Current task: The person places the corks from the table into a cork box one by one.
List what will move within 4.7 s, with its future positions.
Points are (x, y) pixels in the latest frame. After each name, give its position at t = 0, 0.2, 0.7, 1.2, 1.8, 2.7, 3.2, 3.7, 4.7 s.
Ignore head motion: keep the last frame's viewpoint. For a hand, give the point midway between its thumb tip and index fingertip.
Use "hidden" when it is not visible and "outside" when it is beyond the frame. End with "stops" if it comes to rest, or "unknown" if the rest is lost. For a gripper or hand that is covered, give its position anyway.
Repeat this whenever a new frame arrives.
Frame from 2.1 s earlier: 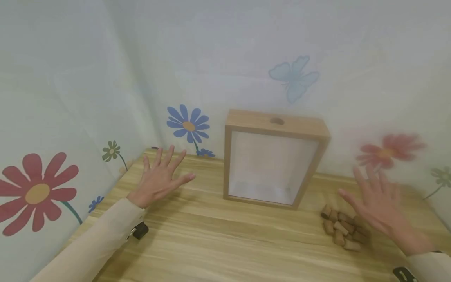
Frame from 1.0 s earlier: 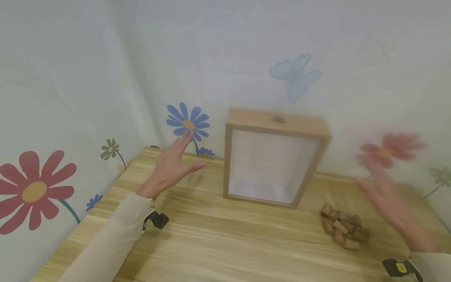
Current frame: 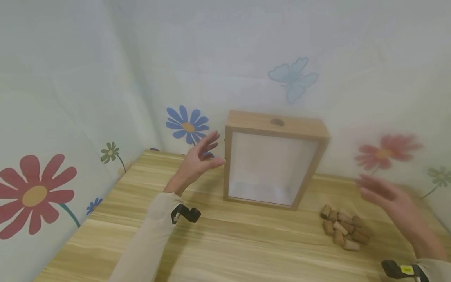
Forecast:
dark brown cork: (356, 221) (356, 221) (356, 221) (356, 221) (360, 223) (358, 215) (357, 173) (345, 137) (281, 119)
left hand: (217, 145) (220, 147) (224, 151) stops
right hand: (354, 181) (352, 186) (353, 196) (352, 206) (350, 215) (354, 204) (353, 166) (340, 132) (276, 114)

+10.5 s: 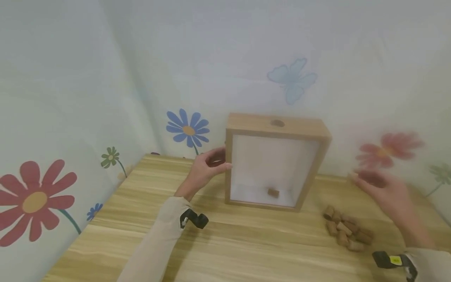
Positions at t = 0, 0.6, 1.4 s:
light tan cork: (353, 178) (355, 129) (301, 114)
right hand: (347, 173) (347, 127) (294, 110)

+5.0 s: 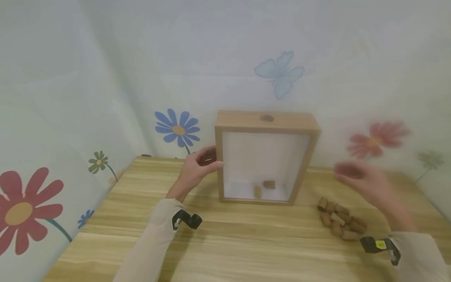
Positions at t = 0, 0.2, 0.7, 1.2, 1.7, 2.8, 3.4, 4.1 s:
brown cork with dark end: (322, 204) (322, 204) (322, 204) (323, 204) (321, 203) (322, 184) (333, 142) (312, 108)
right hand: (328, 170) (324, 177) (318, 191) (316, 198) (313, 199) (316, 177) (330, 136) (311, 104)

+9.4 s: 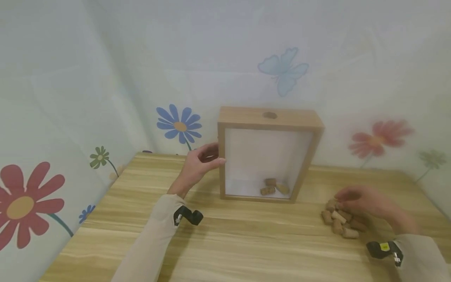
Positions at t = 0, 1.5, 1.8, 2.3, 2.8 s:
medium brown cork: (341, 205) (337, 170) (337, 155) (337, 113) (303, 102)
right hand: (330, 200) (332, 165) (335, 149) (333, 112) (301, 97)

